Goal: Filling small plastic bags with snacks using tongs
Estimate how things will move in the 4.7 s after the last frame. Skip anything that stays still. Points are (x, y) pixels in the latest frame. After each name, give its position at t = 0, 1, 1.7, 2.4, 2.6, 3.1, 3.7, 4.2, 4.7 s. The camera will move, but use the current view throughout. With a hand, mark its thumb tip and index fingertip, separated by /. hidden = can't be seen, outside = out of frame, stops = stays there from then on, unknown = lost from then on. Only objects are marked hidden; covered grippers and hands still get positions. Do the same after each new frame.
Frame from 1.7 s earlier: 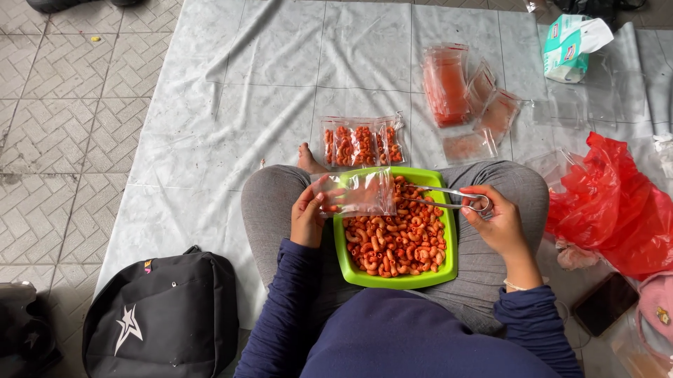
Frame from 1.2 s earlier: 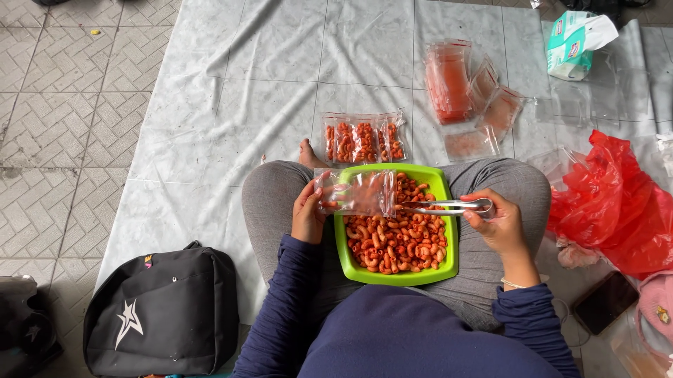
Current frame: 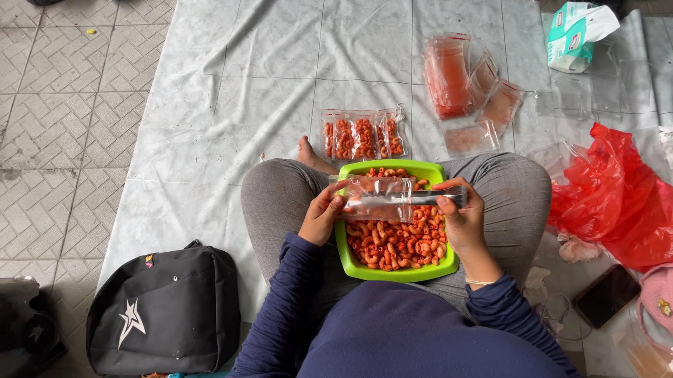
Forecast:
small clear zip bag: (372, 198) (372, 200) (376, 203) (379, 205) (379, 204) (375, 207) (364, 213) stops
metal tongs: (414, 197) (414, 199) (417, 201) (416, 203) (416, 203) (402, 202) (384, 215) (391, 211) (392, 210)
left hand: (342, 196)/(348, 180) (344, 197)/(344, 173) (350, 202)/(348, 176) (356, 208)/(355, 180) (356, 208)/(355, 181) (343, 198)/(348, 173) (323, 189)/(340, 172) stops
right hand: (439, 195)/(440, 189) (440, 192)/(439, 188) (443, 189)/(442, 186) (439, 193)/(443, 190) (442, 192)/(445, 190) (426, 194)/(429, 191) (411, 208)/(412, 206) (421, 202)/(422, 200) (420, 202)/(421, 200)

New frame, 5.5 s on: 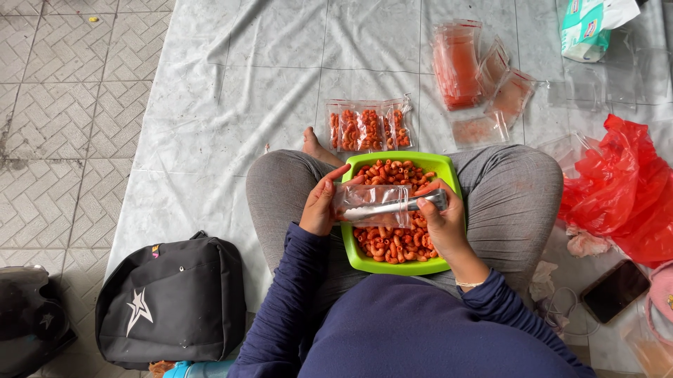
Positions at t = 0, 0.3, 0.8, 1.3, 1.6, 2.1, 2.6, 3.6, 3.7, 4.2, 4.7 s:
small clear zip bag: (371, 205) (370, 201) (371, 202) (370, 204) (370, 205) (369, 205) (370, 204) (390, 200) (381, 195) (350, 183) (358, 185)
metal tongs: (395, 207) (397, 199) (398, 203) (395, 204) (395, 204) (393, 205) (421, 200) (438, 196) (450, 190) (450, 207) (448, 210)
left hand: (330, 180)/(346, 164) (329, 179)/(345, 163) (330, 179)/(345, 164) (330, 179)/(345, 165) (329, 180)/(345, 165) (328, 180)/(344, 164) (326, 183)/(342, 168) (369, 209)/(370, 195) (361, 205)/(362, 195) (331, 189)/(335, 184) (335, 191)/(338, 187)
right hand: (422, 198)/(423, 195) (426, 194)/(426, 191) (427, 197)/(428, 193) (422, 197)/(422, 195) (421, 200)/(421, 198) (419, 199)/(419, 197) (450, 195)/(451, 190) (458, 195)/(452, 182) (468, 189)/(463, 177) (449, 216)/(459, 197) (445, 219)/(454, 203)

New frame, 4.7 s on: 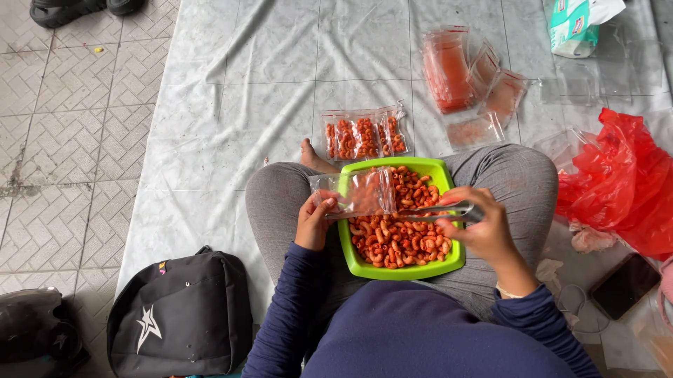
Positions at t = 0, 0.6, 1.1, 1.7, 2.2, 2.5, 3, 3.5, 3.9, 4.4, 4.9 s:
small clear zip bag: (353, 193) (356, 195) (367, 203) (361, 201) (357, 201) (361, 204) (357, 201) (356, 202) (355, 203) (357, 200) (362, 204)
metal tongs: (437, 213) (459, 185) (444, 189) (404, 194) (409, 204) (407, 206) (404, 205) (397, 211) (393, 211) (402, 203) (394, 204)
left hand: (331, 200)/(334, 196) (334, 203)/(339, 197) (347, 211)/(352, 201) (346, 208)/(349, 200) (341, 206)/(342, 203) (346, 209)/(346, 206) (346, 207)/(348, 202) (342, 205)/(344, 200) (340, 205)/(343, 199) (336, 198)/(346, 202) (339, 203)/(346, 202)
right hand: (436, 222)/(443, 206) (478, 182)/(478, 176) (456, 187)/(459, 179) (420, 196)/(424, 180) (419, 219)/(424, 194) (417, 218)/(421, 195) (415, 214)/(423, 199) (409, 215)/(419, 209) (405, 216)/(415, 207) (429, 203)/(429, 196) (422, 201)/(421, 199)

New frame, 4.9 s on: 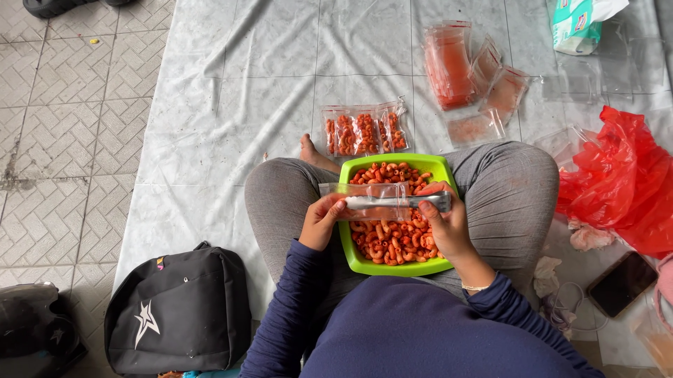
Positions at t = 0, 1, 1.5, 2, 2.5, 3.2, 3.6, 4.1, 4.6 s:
metal tongs: (397, 202) (398, 203) (401, 201) (394, 205) (468, 183) (458, 190) (453, 192) (485, 191) (455, 201)
left hand: (341, 200)/(348, 199) (344, 203)/(352, 197) (339, 197)/(353, 188) (336, 196)/(349, 187) (327, 194)/(339, 188) (331, 194)/(340, 192) (332, 194)/(340, 195) (334, 193)/(346, 189) (340, 197)/(346, 192)
right hand: (426, 199)/(425, 197) (424, 197)/(425, 196) (429, 201)/(432, 196) (417, 208)/(421, 202) (498, 175)/(498, 176) (466, 189)/(469, 184) (453, 195)/(459, 186) (502, 197)/(501, 187) (467, 207)/(468, 194)

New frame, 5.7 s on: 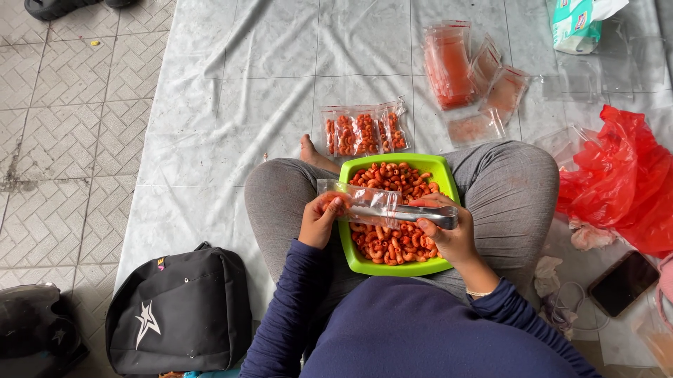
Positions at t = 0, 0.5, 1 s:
right hand: (417, 219)/(413, 205) (429, 209)/(424, 200) (418, 210)/(416, 204)

